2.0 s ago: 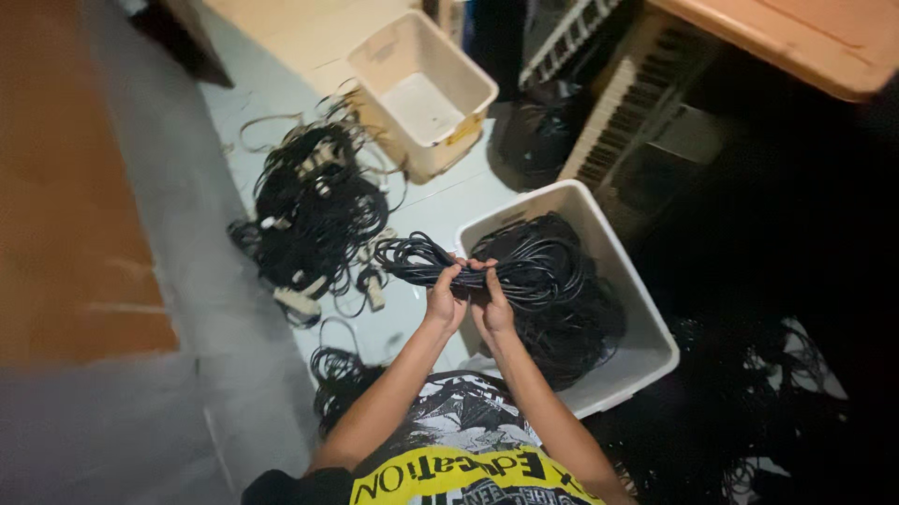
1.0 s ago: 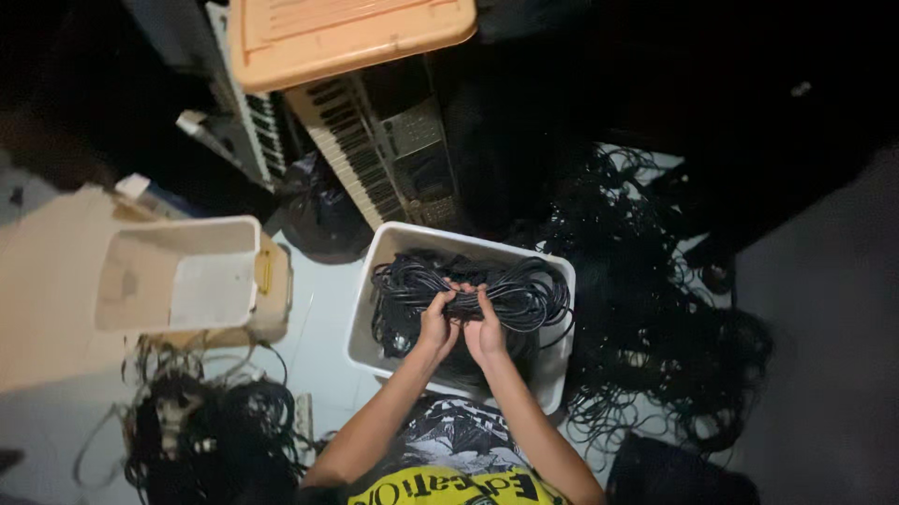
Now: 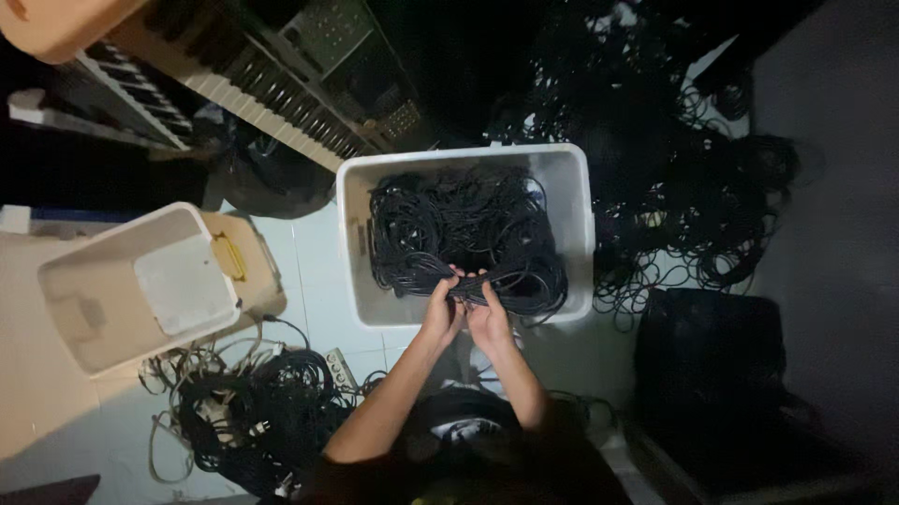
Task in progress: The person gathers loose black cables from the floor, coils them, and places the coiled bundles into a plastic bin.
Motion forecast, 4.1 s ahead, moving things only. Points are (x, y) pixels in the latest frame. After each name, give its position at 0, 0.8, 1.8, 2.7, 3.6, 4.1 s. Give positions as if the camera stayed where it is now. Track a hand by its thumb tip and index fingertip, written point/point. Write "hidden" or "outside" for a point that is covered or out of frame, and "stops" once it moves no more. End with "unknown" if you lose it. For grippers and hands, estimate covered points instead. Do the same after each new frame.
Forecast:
long black cable bundle: (471, 286) (446, 275) (439, 274) (442, 275) (437, 287) (437, 292)
left hand: (453, 279)/(454, 271) (433, 278)/(442, 275) (429, 281)/(421, 274) (436, 288)/(434, 278) (440, 315)/(441, 302) (436, 304)/(435, 302)
right hand: (488, 286)/(481, 275) (460, 279)/(453, 275) (449, 279)/(462, 261) (452, 280)/(458, 264) (443, 298)/(444, 284) (445, 304)/(449, 300)

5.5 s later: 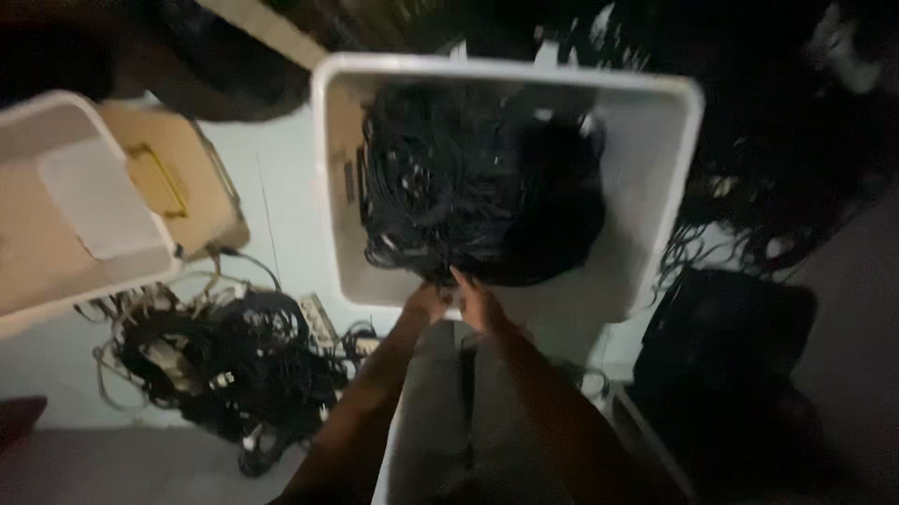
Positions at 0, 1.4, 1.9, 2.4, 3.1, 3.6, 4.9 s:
left hand: (451, 297)/(452, 285) outside/(453, 499) outside outside outside outside (549, 462)/(547, 461)
right hand: (465, 301)/(455, 266) (525, 467)/(490, 432) outside outside outside outside (531, 436)/(516, 440)

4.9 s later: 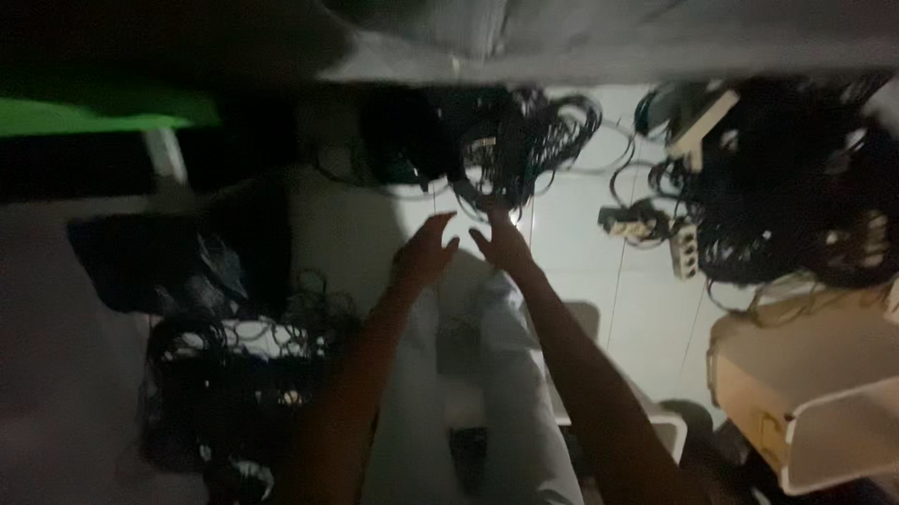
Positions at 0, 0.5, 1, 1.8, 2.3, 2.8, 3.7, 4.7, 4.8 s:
round black cable coil: (494, 175) (494, 175) (491, 204) (462, 244) (458, 298) (419, 332) (454, 355) (502, 366) (508, 372)
left hand: (457, 240)/(451, 214) (470, 233)/(463, 212) (464, 241)/(457, 226) (467, 280)/(460, 272) (446, 348)/(416, 307) (376, 349)/(313, 317) (394, 351)/(436, 334) (394, 426)/(403, 355) (378, 372)/(350, 314)
right hand: (471, 235)/(485, 209) (476, 228)/(485, 211) (466, 237)/(475, 218) (481, 292)/(472, 271) (479, 367)/(483, 361) (472, 473)/(493, 457) outside outside/(504, 484) outside

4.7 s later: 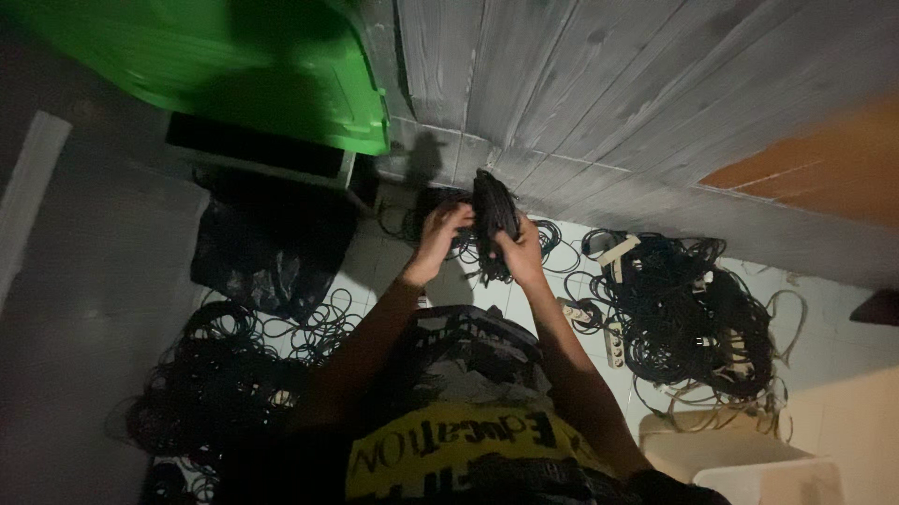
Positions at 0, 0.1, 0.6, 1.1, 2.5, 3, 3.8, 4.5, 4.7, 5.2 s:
round black cable coil: (494, 219) (497, 216) (473, 233) (464, 227) (632, 392) (651, 476) outside (523, 493) (530, 479) (544, 493)
left hand: (460, 211)/(461, 206) (450, 212)/(439, 203) (447, 230)/(451, 229) (434, 227)/(434, 221) (624, 392)/(639, 380) (649, 470)/(664, 473) outside (537, 494)/outside (541, 476)/(534, 486) (550, 486)/(546, 493)
right hand: (494, 231)/(494, 218) (495, 228)/(499, 223) (507, 236)/(509, 236) (502, 238)/(517, 203) (624, 408)/(631, 406) (631, 483)/(645, 487) outside (514, 472)/(504, 487) (522, 467)/(513, 469) (539, 483)/(533, 490)

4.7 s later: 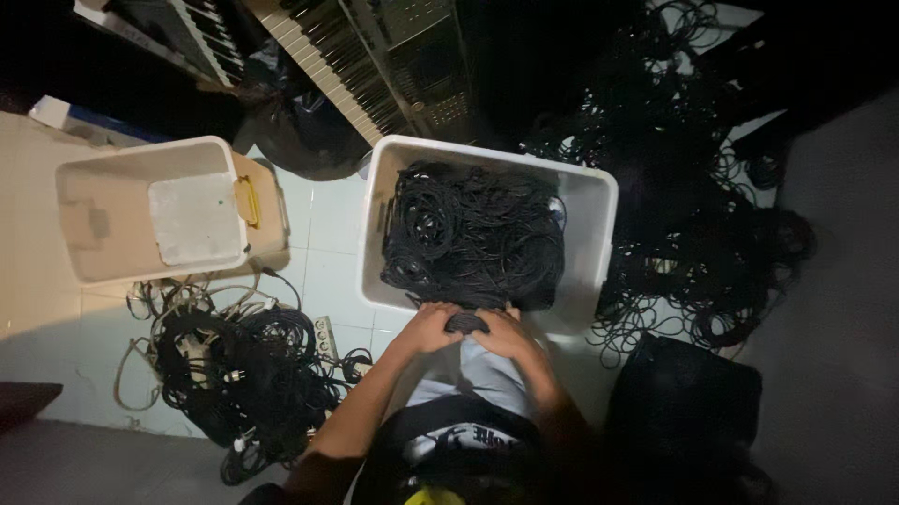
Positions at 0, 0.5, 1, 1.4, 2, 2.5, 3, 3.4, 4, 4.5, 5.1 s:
round black cable coil: (465, 323) (439, 288) (428, 257) (419, 274) (418, 281) hidden hidden hidden hidden hidden hidden
left hand: (459, 338)/(460, 314) (435, 299)/(435, 283) (419, 260)/(422, 246) (407, 290)/(412, 263) (418, 302)/(421, 280) (423, 288)/(424, 264) (460, 304)/(450, 280) (429, 365)/(405, 345) outside outside outside
right hand: (475, 336)/(476, 317) (446, 301)/(447, 283) (436, 262)/(436, 245) (433, 295)/(432, 261) (427, 299)/(434, 261) (448, 284)/(450, 245) (483, 288)/(473, 247) (440, 327)/(415, 290) outside outside outside

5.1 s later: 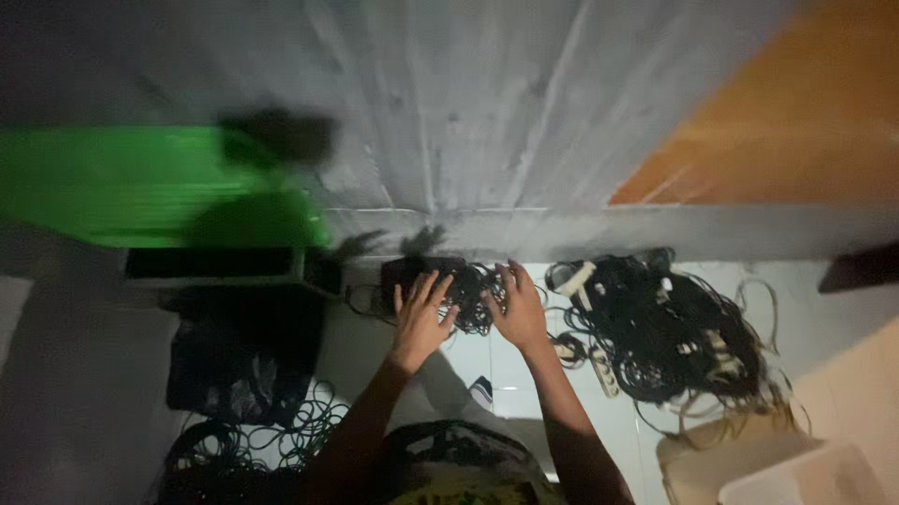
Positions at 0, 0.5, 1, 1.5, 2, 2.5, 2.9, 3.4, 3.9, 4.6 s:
loose black cable bundle: (475, 309) (475, 309) (475, 309) (475, 309) (475, 309) (470, 309) (460, 318) (451, 335) (457, 341) (448, 297)
left hand: (455, 308)/(447, 274) (422, 300)/(413, 274) (440, 320)/(434, 304) (448, 332)/(443, 318) (453, 338)/(448, 326) (455, 338)/(447, 328) (454, 332)/(447, 327) (447, 335)/(443, 346) (451, 360)/(454, 345) (446, 291)/(449, 292)
right hand: (485, 293)/(499, 267) (443, 287)/(460, 265) (450, 316)/(459, 296) (456, 334)/(461, 319) (462, 341)/(467, 321) (449, 334)/(455, 336) (446, 350)/(448, 356) (450, 348)/(452, 344) (450, 363)/(441, 352) (467, 358)/(456, 327)

